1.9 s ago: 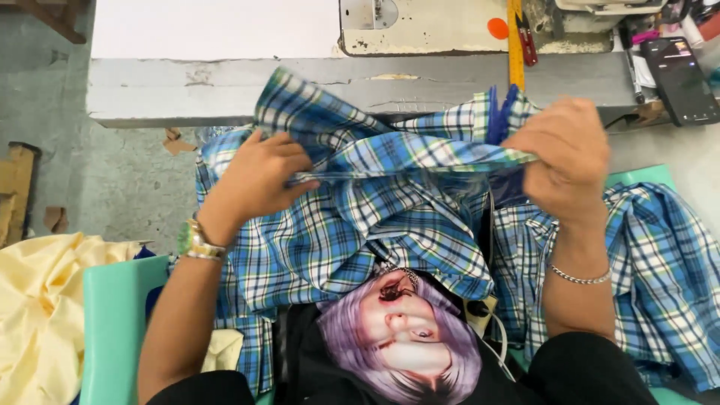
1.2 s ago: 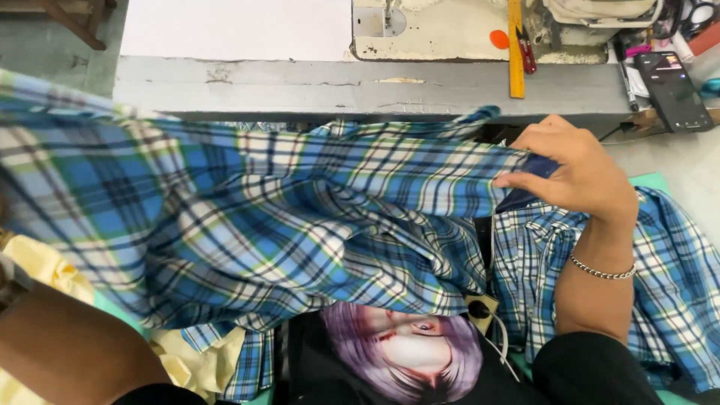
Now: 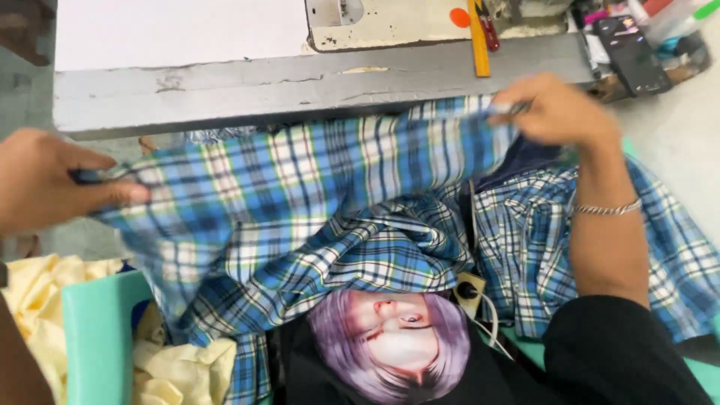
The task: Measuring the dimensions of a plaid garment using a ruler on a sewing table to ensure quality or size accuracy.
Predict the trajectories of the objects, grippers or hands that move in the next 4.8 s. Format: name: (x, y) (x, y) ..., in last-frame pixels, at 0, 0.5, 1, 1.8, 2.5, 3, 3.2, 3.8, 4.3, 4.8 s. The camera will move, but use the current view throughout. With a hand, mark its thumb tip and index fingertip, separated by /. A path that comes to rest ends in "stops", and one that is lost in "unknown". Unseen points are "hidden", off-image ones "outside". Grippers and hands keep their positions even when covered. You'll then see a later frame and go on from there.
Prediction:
blue plaid garment: (309, 214) (302, 229) (294, 247) (310, 216) (302, 229) (301, 228) (299, 229) (290, 231) (296, 228) (297, 221)

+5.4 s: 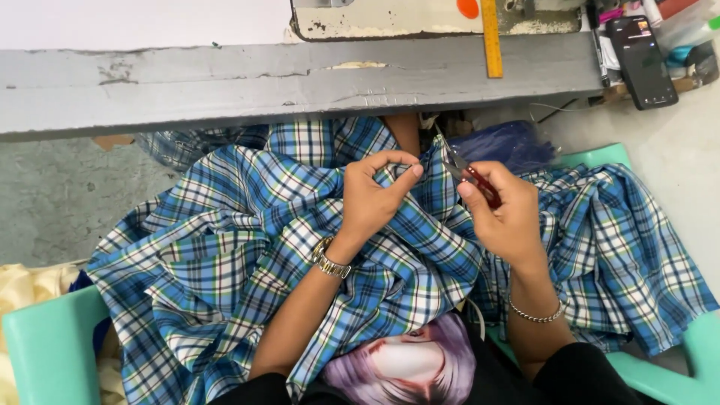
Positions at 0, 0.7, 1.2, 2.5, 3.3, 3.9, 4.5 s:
red-handled thread snips: (471, 177) (452, 196) (449, 193) (516, 35) stops
left hand: (420, 166)/(418, 158) (423, 189)/(420, 186) (425, 190)/(429, 193) (408, 201)/(410, 194) (417, 206)/(384, 225) (415, 205)/(384, 226) (407, 198)/(378, 218)
right hand: (462, 183)/(462, 178) (441, 197)/(445, 186) (444, 194)/(444, 187) (512, 49)/(534, 25) (527, 57)/(528, 66) (549, 80)/(548, 73) (543, 77)/(540, 86)

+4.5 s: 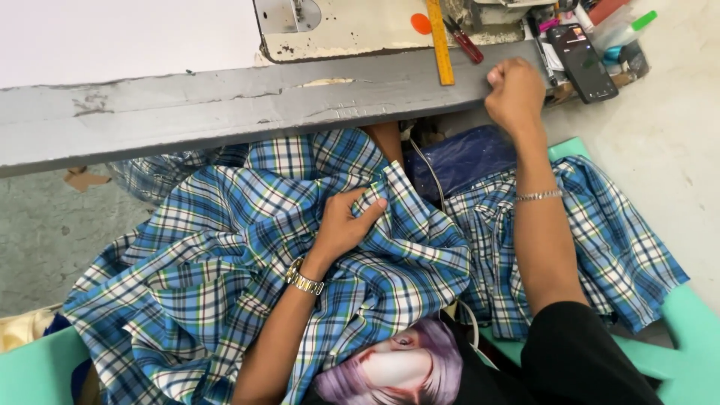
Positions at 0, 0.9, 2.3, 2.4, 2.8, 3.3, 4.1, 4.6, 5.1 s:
blue plaid garment: (268, 264) (262, 267) (262, 259) (263, 258) (265, 259) (267, 257) (266, 260) (273, 281) (295, 285)
red-handled thread snips: (465, 42) (465, 42) (491, 71) (487, 71) (482, 71) (487, 89) (489, 64) stops
yellow ruler: (441, 42) (441, 42) (441, 42) (441, 42) (441, 42) (441, 42) (437, 17) (455, 52) (455, 52)
left hand: (385, 199)/(359, 222) (378, 197)/(354, 218) (378, 195)/(353, 217) (378, 195)/(353, 217) (377, 195)/(353, 217) (376, 198)/(361, 218) (379, 197)/(356, 219) (397, 204)/(385, 218) (338, 251)/(335, 237)
right hand: (498, 81)/(496, 90) (483, 93)/(481, 97) (489, 76)/(498, 78) (487, 76)/(493, 80) (483, 73)/(487, 81) (468, 101)/(476, 92) (426, 65)/(438, 24) (398, 187)/(380, 142) (519, 182)/(528, 187)

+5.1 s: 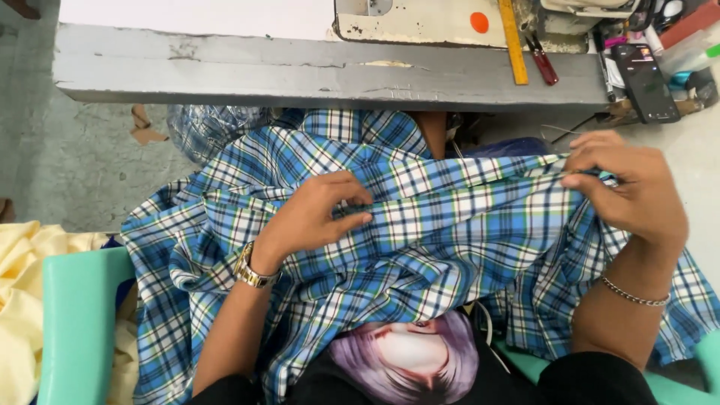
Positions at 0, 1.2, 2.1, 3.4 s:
blue plaid garment: (326, 242) (330, 230) (330, 231) (340, 263)
left hand: (371, 218)/(370, 206) (384, 235)/(376, 239) (390, 296)/(428, 252) (369, 302)/(326, 250)
right hand: (559, 180)/(568, 187) (442, 285)/(428, 243) (421, 276)/(424, 264) (473, 269)/(470, 254)

